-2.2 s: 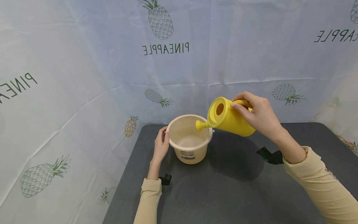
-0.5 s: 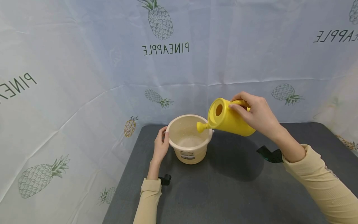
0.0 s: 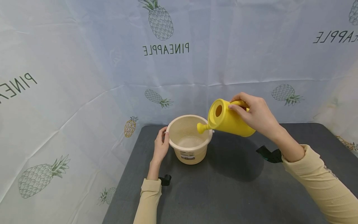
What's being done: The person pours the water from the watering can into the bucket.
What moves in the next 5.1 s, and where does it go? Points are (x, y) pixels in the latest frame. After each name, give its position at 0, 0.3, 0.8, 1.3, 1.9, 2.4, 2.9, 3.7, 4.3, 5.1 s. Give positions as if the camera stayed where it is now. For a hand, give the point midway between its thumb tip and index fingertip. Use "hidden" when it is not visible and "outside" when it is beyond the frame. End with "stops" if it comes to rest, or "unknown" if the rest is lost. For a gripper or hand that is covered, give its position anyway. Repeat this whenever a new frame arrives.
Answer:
right hand: (232, 106) (231, 106) (230, 106) (229, 107) (230, 107) (229, 107) (228, 107) (227, 107) (229, 108) (238, 111)

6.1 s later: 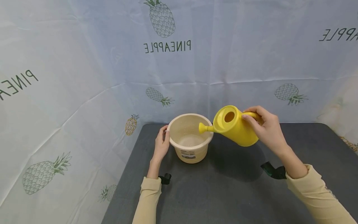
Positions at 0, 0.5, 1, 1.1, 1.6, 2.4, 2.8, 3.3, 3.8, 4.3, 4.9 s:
yellow watering can: (235, 127) (234, 129) (234, 130) (234, 131) (235, 132) (236, 134) (237, 136) (239, 138) (241, 139) (246, 139) (250, 140)
right hand: (246, 116) (247, 120) (249, 123) (249, 123) (252, 125) (256, 130) (259, 133) (261, 136) (264, 138) (269, 140) (272, 142)

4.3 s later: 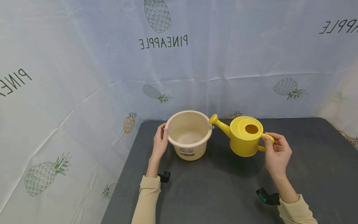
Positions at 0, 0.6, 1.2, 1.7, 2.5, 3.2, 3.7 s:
yellow watering can: (245, 136) (249, 137) (248, 140) (245, 141) (242, 141) stops
right hand: (268, 136) (271, 139) (269, 142) (264, 143) (259, 145) (255, 145) (254, 146)

